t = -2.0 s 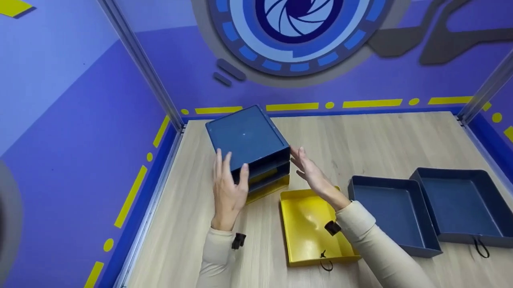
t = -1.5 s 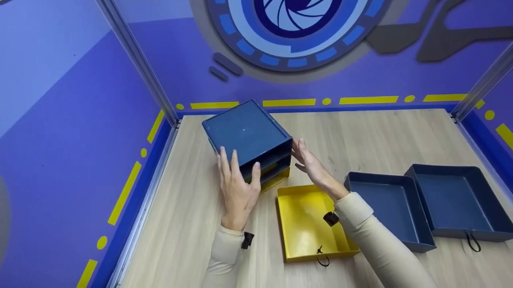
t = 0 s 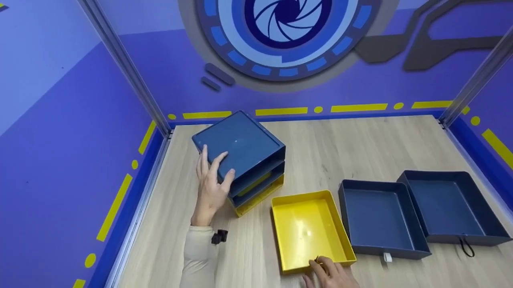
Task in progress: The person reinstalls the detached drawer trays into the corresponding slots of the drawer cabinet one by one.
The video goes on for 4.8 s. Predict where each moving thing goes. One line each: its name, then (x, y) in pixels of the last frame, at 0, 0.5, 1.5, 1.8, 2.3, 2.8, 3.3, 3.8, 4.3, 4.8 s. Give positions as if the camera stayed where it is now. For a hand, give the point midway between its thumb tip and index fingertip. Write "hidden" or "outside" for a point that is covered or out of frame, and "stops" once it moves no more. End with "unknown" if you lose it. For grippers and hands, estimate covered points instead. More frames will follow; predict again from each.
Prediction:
yellow drawer tray: (311, 231) (304, 231) (285, 225) (285, 223) (283, 221) (281, 220) (280, 218) (280, 217) (278, 216) (277, 213)
right hand: (307, 268) (313, 267) (305, 257) (303, 254) (301, 251) (299, 250) (298, 248) (297, 245) (293, 242) (288, 238)

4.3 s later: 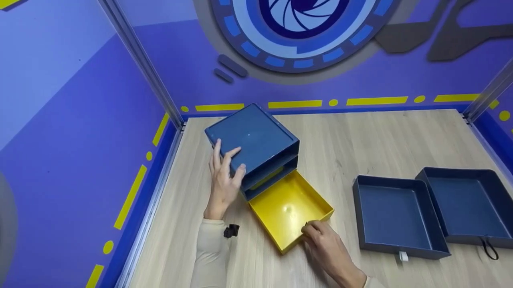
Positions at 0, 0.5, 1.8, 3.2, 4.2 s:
yellow drawer tray: (290, 210) (289, 208) (286, 205) (284, 202) (282, 201)
right hand: (305, 237) (300, 233) (297, 226) (293, 221) (289, 217)

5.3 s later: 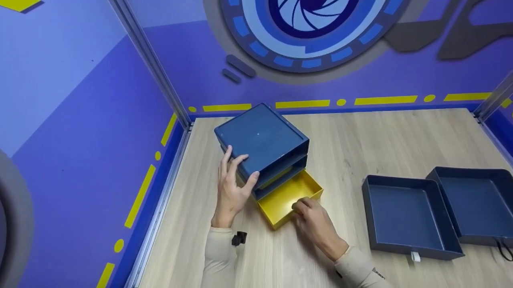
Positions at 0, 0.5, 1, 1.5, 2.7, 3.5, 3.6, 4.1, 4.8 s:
yellow drawer tray: (289, 198) (289, 198) (289, 198) (289, 198) (287, 196) (285, 195) (285, 194) stops
right hand: (297, 214) (295, 213) (294, 212) (297, 217) (293, 210) (289, 207) (290, 207) (289, 205) (286, 201)

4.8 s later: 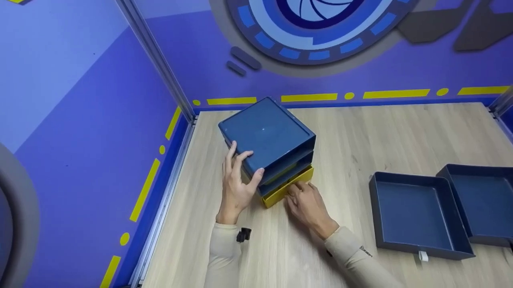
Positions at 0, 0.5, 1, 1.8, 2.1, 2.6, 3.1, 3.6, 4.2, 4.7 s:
dark blue drawer tray with white tab: (419, 215) (419, 215) (419, 215) (419, 215) (419, 215) (419, 215) (419, 215) (420, 215) (418, 210) (374, 205)
right hand: (291, 197) (287, 193) (300, 193) (346, 194) (366, 200) (397, 219) (399, 239) (397, 249) (399, 242) (366, 247)

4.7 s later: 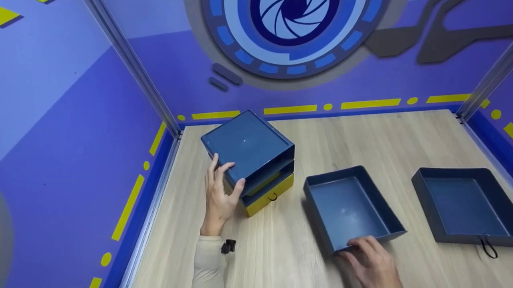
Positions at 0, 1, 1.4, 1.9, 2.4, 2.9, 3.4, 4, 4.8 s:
dark blue drawer tray with white tab: (353, 210) (293, 211) (290, 207) (288, 205) (285, 201) (283, 198) stops
right hand: (347, 253) (299, 259) (295, 252) (292, 246) (287, 239) (282, 233) (281, 232) (295, 230) (294, 224)

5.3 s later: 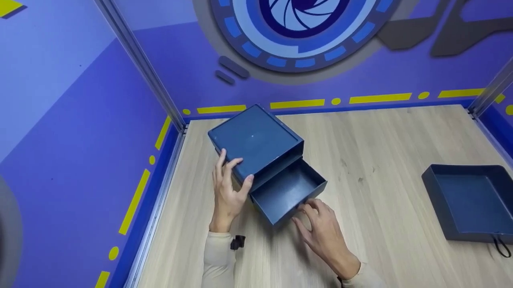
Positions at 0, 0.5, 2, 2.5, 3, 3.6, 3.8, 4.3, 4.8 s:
dark blue drawer tray with white tab: (288, 191) (285, 189) (282, 184) (280, 183) (278, 182) stops
right hand: (299, 216) (293, 213) (286, 204) (284, 202) (280, 200) (279, 198) (278, 197) (278, 194) (329, 190)

